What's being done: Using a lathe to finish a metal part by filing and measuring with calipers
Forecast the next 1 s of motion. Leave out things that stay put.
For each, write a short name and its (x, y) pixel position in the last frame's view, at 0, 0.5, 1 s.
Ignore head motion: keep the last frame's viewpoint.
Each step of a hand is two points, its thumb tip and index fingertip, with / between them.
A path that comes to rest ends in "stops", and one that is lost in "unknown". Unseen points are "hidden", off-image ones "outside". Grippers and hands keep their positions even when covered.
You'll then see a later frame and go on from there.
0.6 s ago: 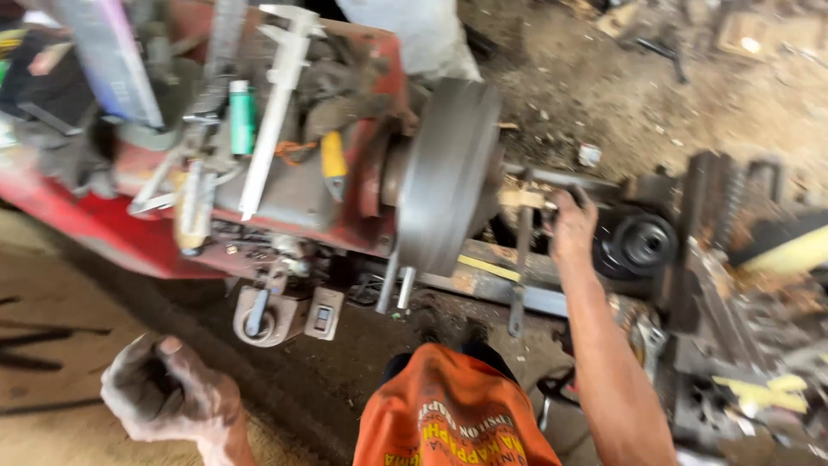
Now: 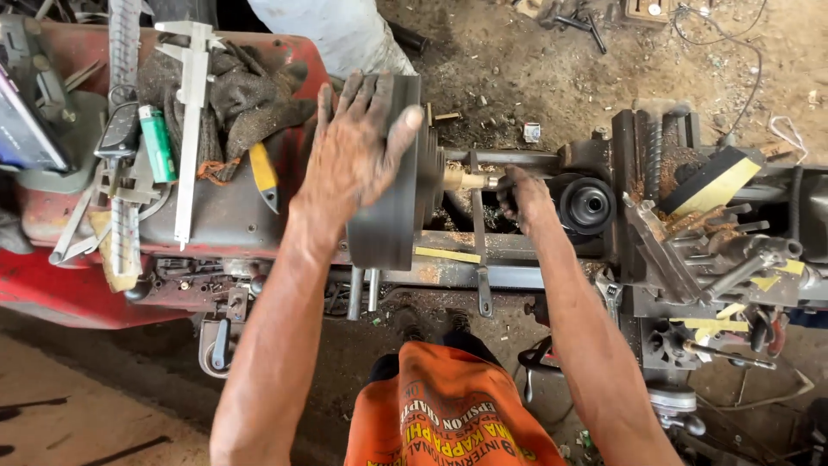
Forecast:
left hand: (415, 124)/(389, 72) (423, 47)/(402, 65) (425, 27)/(395, 64)
right hand: (508, 168)/(497, 182) (495, 171)/(494, 174) (492, 173)/(491, 176)

